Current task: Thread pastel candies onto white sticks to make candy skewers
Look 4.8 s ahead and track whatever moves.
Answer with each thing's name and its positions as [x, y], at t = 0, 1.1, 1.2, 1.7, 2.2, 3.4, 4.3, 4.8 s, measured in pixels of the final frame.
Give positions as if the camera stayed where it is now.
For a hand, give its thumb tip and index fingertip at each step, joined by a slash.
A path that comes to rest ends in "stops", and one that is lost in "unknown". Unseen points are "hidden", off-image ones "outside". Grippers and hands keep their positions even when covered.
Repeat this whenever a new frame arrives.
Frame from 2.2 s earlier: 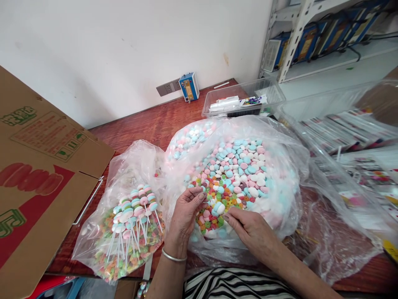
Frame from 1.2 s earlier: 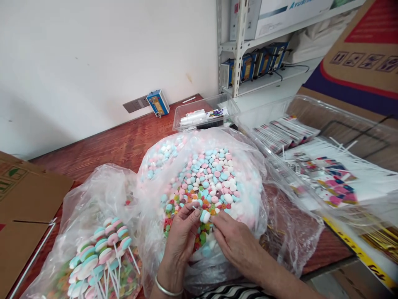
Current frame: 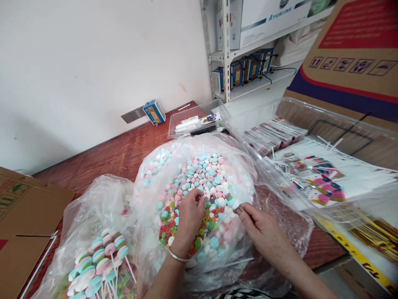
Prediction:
pastel candy skewer on a white stick: [234, 204] [220, 217] [221, 218] [219, 216] [218, 214] [210, 224] [196, 236] [195, 235]
white round candy: hidden [206, 198] [206, 198] [209, 200] [213, 204] hidden hidden hidden
left hand: [206, 198]/[206, 198] [207, 200]/[206, 194] [208, 202]/[206, 195] [213, 203]/[210, 198] [213, 208]/[213, 202] [198, 208]/[212, 215] [171, 225]/[174, 222] [172, 226]/[175, 222]
right hand: [239, 212]/[240, 223] [227, 224]/[229, 237] [227, 224]/[229, 237] [222, 222]/[221, 235] [219, 219]/[218, 229] [214, 230]/[211, 231] [203, 242]/[204, 248] [201, 241]/[203, 248]

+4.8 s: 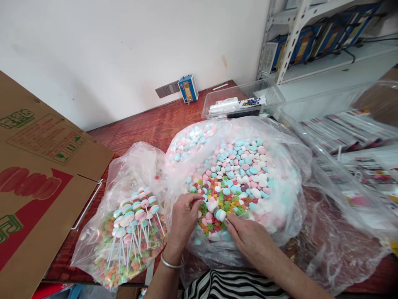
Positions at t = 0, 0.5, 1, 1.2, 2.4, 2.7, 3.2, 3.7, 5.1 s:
pastel candy skewer on a white stick: [221, 215] [224, 213] [224, 214] [224, 214] [259, 192] [264, 194] [262, 194] [260, 195] [259, 185]
whitish-pink round candy: hidden hidden hidden hidden hidden hidden hidden [221, 165] [249, 193]
left hand: [200, 201]/[203, 198] [196, 197]/[200, 195] [203, 196]/[205, 197] [209, 197]/[208, 199] [225, 170]/[229, 166] [222, 172]/[226, 174] [228, 160]/[228, 162] [222, 165]/[221, 164] [259, 198]/[251, 187]
right hand: [228, 222]/[228, 228] [231, 220]/[228, 223] [231, 221]/[228, 223] [232, 220]/[229, 223] [260, 199]/[252, 201] [266, 200]/[263, 210] [266, 200]/[261, 210] [264, 201]/[261, 211] [254, 193]/[250, 195]

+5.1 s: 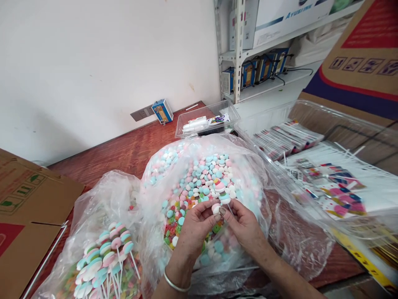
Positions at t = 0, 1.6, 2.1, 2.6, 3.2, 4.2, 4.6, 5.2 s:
pastel candy skewer on a white stick: [225, 199] [217, 221] [208, 216] [207, 222] hidden [141, 236] stops
white stick with pastel candies: hidden hidden hidden hidden hidden [218, 255] [212, 250] [235, 224]
whitish-pink round candy: [216, 209] [202, 201] [200, 210] hidden hidden hidden hidden hidden
left hand: [223, 214]/[218, 202] [203, 205]/[203, 197] [190, 195]/[197, 191] [187, 203]/[198, 197] unknown
right hand: [220, 208]/[219, 210] [218, 228]/[220, 240] [213, 227]/[213, 236] [216, 239]/[212, 241] [205, 249]/[205, 250] [242, 264]/[249, 277] [232, 255]/[232, 265] [236, 226]/[237, 234]

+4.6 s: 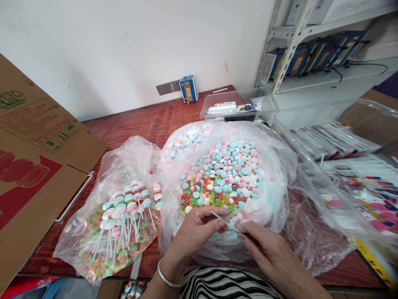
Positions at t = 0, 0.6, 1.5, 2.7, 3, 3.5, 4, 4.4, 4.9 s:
white stick with pastel candies: [228, 224] [253, 209] [255, 207] [244, 188] [244, 193] [244, 194] [243, 193] [232, 193] [228, 193]
pale blue-white round candy: hidden hidden hidden [233, 173] [235, 175] [237, 180] hidden hidden hidden
left hand: [222, 216]/[226, 211] [219, 190]/[223, 189] [228, 171]/[234, 171] [238, 177]/[235, 172] [235, 180]/[236, 175] [238, 186]/[239, 180] [214, 186]/[218, 178] [209, 178]/[211, 179] [219, 181]/[220, 182]
right hand: [246, 234]/[245, 242] [255, 211]/[253, 219] [259, 210]/[251, 213] [254, 203]/[241, 190] [253, 202]/[240, 191] [251, 202]/[240, 193] [246, 200]/[244, 201] [236, 199]/[238, 205] [234, 198]/[235, 203]

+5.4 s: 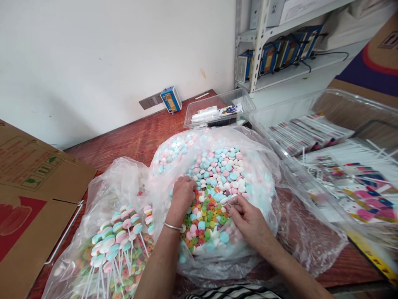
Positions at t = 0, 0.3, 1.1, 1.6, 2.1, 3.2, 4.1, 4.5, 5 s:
white stick with pastel candies: [223, 200] [221, 202] [220, 201] [233, 199] [251, 191] [251, 191] [251, 191] [258, 187] [241, 208]
pale pink round candy: hidden hidden hidden hidden hidden hidden [227, 172] [228, 172] [223, 202]
left hand: [191, 188]/[198, 189] [194, 186]/[197, 188] [213, 193]/[212, 194] [229, 186]/[229, 193] [223, 173]/[225, 175] [230, 172]/[231, 172] [231, 174]/[229, 169] [233, 173]/[232, 170] [228, 210]/[223, 198]
right hand: [229, 207]/[230, 212] [227, 208]/[228, 213] [226, 210]/[227, 217] [238, 205]/[238, 215] [255, 198]/[254, 207] [256, 196]/[255, 206] [255, 196]/[253, 204] [261, 194]/[257, 202] [230, 205]/[229, 205]

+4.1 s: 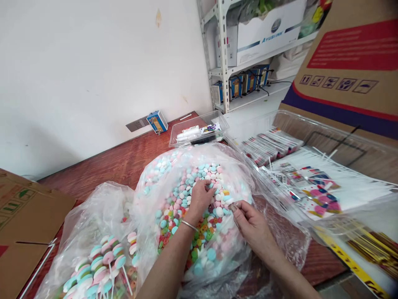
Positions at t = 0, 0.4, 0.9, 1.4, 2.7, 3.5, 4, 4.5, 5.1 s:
white stick with pastel candies: [228, 202] [234, 197] [219, 219] [202, 227] [198, 245] [201, 235] [197, 238] [206, 231] [191, 243]
pale pink round candy: [210, 186] [210, 186] [203, 216] [182, 223] hidden hidden hidden hidden hidden
left hand: [214, 188]/[212, 183] [215, 187]/[214, 183] [207, 223]/[203, 212] [183, 227]/[181, 219] [188, 227]/[186, 219] [177, 233]/[180, 223] [182, 217]/[192, 226] [172, 221]/[177, 214] [163, 230]/[168, 230]
right hand: [232, 206]/[232, 215] [237, 204]/[236, 212] [209, 218]/[210, 218] [203, 238]/[206, 250] [199, 251]/[203, 261] [204, 240]/[209, 255] [210, 254]/[213, 259] [209, 240]/[210, 247] [198, 249]/[201, 258]

